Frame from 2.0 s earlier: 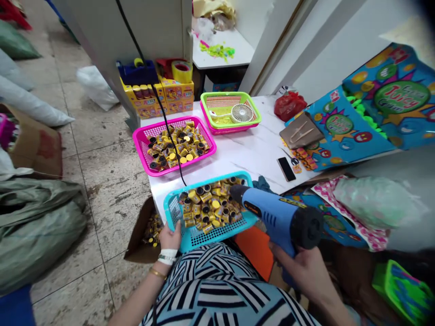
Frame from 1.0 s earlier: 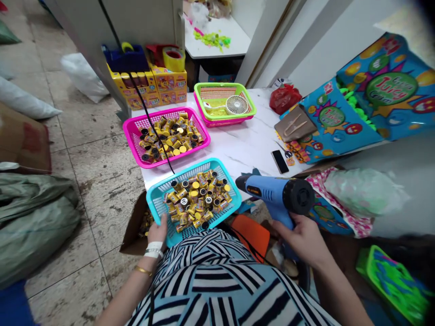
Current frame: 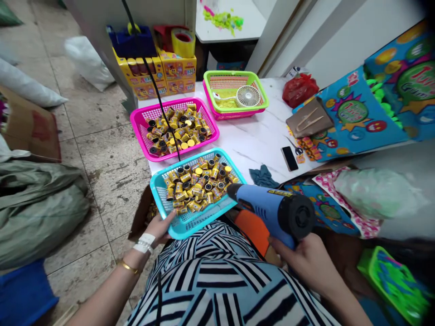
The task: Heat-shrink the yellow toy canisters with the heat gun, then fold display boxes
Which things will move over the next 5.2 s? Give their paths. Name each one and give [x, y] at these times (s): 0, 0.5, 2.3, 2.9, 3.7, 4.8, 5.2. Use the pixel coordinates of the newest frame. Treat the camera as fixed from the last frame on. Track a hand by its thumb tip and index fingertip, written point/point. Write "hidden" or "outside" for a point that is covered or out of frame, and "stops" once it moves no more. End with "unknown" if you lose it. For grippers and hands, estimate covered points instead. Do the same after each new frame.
blue heat gun: [273, 210] [264, 175] [282, 171] [247, 119] [214, 139] [203, 144] [166, 182]
turquoise basket of yellow canisters: [197, 191] [195, 194] hidden [251, 150] stops
left hand: [177, 211]/[178, 214] [175, 220]/[174, 216] unknown
right hand: [272, 238]/[277, 246] [265, 197]/[267, 197] [291, 194]/[290, 197] [249, 143]/[249, 143] [212, 157]/[216, 157] [197, 166]/[204, 163] [151, 209]/[166, 203]

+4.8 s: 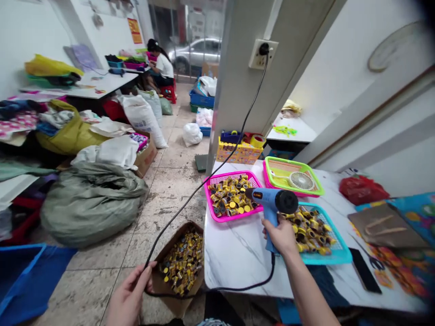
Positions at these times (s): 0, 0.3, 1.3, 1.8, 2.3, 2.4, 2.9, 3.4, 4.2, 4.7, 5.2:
blue heat gun: [271, 204] [242, 221] [211, 222] [211, 206] [225, 184] [226, 186] [233, 192] [229, 218] [223, 191] [236, 192] [237, 202]
left hand: [152, 269]/[154, 263] [118, 226]/[133, 220] [144, 180]/[151, 179] [184, 172]/[185, 169] [221, 181]/[225, 181] [217, 185]/[220, 187] [232, 184]/[229, 189] [225, 181]/[222, 182] [232, 170]/[232, 177] [226, 181]/[224, 183] [223, 183]/[221, 183]
right hand: [263, 220]/[267, 220] [224, 237]/[232, 239] [192, 225]/[200, 228] [192, 204]/[197, 211] [209, 180]/[207, 185] [210, 181]/[208, 186] [219, 185]/[217, 191] [210, 211]/[213, 219] [206, 192]/[209, 194] [220, 188]/[223, 193] [221, 195]/[225, 202]

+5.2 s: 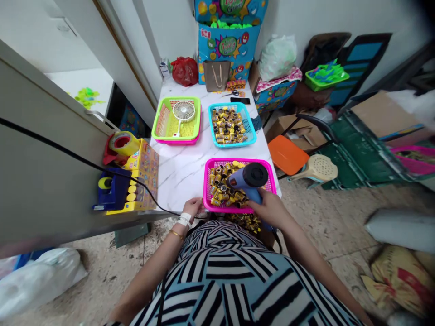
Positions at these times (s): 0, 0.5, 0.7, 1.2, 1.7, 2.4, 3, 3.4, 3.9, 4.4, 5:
blue heat gun: [248, 179] [277, 193] [291, 208] [302, 207] [285, 194] [293, 194] [269, 175] [267, 183] [300, 199] [302, 183] [295, 173]
left hand: [204, 198]/[204, 202] [207, 201]/[205, 203] [211, 193]/[209, 191] [238, 200]/[240, 194] [223, 189]/[226, 184] [244, 186]/[241, 175] [214, 181]/[215, 181] [234, 164]/[234, 163] [237, 187]/[236, 185] [260, 179]/[263, 172] [210, 183]/[203, 180]
right hand: [247, 200]/[249, 194] [276, 218]/[280, 217] [292, 235]/[295, 238] [297, 230]/[299, 231] [284, 216]/[287, 215] [287, 216]/[290, 216] [270, 198]/[270, 195] [269, 204]/[269, 201] [292, 218]/[293, 217] [294, 205]/[297, 205] [288, 193]/[291, 193]

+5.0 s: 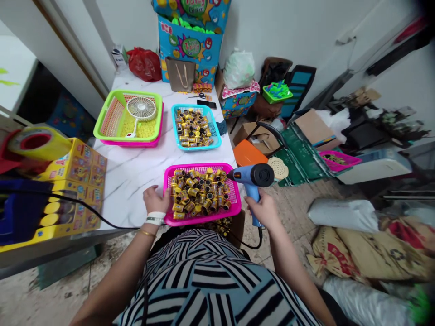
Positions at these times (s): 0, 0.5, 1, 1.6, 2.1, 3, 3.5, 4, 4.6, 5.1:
blue heat gun: [251, 178] [256, 208] [254, 194] [195, 199] [202, 190] [228, 193] [268, 206] [239, 206] [232, 194] [223, 197]
left hand: [171, 193]/[163, 189] [169, 204]/[168, 204] [170, 194]/[169, 192] [161, 200]/[168, 202] [168, 179]/[170, 184] [172, 217]/[171, 207] [178, 208]/[177, 209] [179, 212]/[175, 210] [179, 215]/[175, 214] [179, 215]/[175, 214]
right hand: [246, 198]/[249, 197] [253, 228]/[256, 228] [245, 217]/[251, 218] [200, 220]/[202, 216] [203, 214]/[207, 211] [226, 216]/[229, 214] [259, 234]/[262, 236] [237, 235]/[242, 237] [231, 218]/[233, 215] [224, 223]/[227, 221]

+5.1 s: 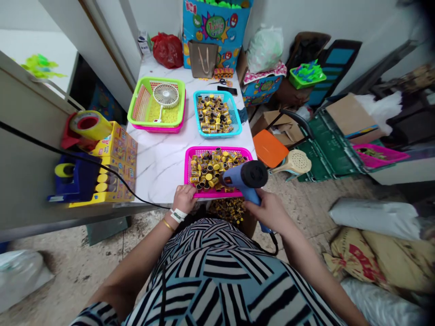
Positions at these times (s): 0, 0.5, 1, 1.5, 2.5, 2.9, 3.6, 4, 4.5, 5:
blue heat gun: [245, 178] [256, 183] [273, 177] [262, 177] [281, 179] [255, 156] [248, 157] [248, 154] [230, 146] [230, 156]
pink basket of yellow canisters: [219, 172] [218, 173] [218, 169] [217, 176] [213, 176] [207, 172] stops
left hand: [200, 194]/[197, 193] [201, 197]/[201, 195] [203, 192]/[206, 190] [199, 202]/[198, 200] [208, 148]/[206, 151] [199, 144]/[198, 148] [218, 157]/[217, 156] [204, 155]/[202, 153] [206, 184]/[211, 183] [186, 143]/[187, 146]
right hand: [245, 202]/[248, 201] [255, 208]/[258, 206] [266, 205]/[269, 205] [259, 200]/[262, 202] [267, 195]/[270, 199] [246, 176]/[249, 178] [240, 175]/[245, 178] [239, 174]/[243, 175] [225, 164]/[228, 164] [229, 177]/[232, 177]

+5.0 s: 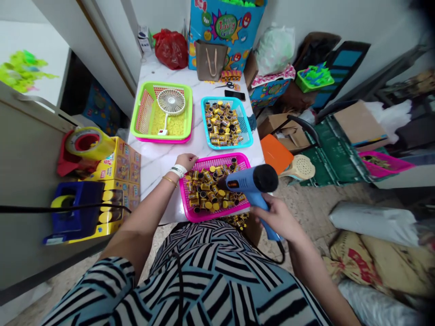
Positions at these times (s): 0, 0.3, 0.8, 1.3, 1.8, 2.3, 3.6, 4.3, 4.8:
blue heat gun: [251, 182] [271, 211] [270, 188] [271, 187] [272, 192] [262, 182] [243, 178] [250, 199] [267, 200]
left hand: [195, 158]/[195, 159] [200, 157]/[197, 163] [205, 162]/[199, 170] [206, 165]/[204, 166] [234, 172]/[228, 168] [210, 194]/[207, 197] [201, 180]/[200, 179] [198, 186]/[194, 181] [207, 200]/[210, 198]
right hand: [252, 209]/[253, 206] [271, 239]/[275, 243] [260, 212]/[262, 213] [260, 211]/[263, 211] [262, 216]/[266, 215] [253, 204]/[257, 204] [238, 203]/[241, 200] [249, 224]/[253, 226] [260, 226]/[263, 226]

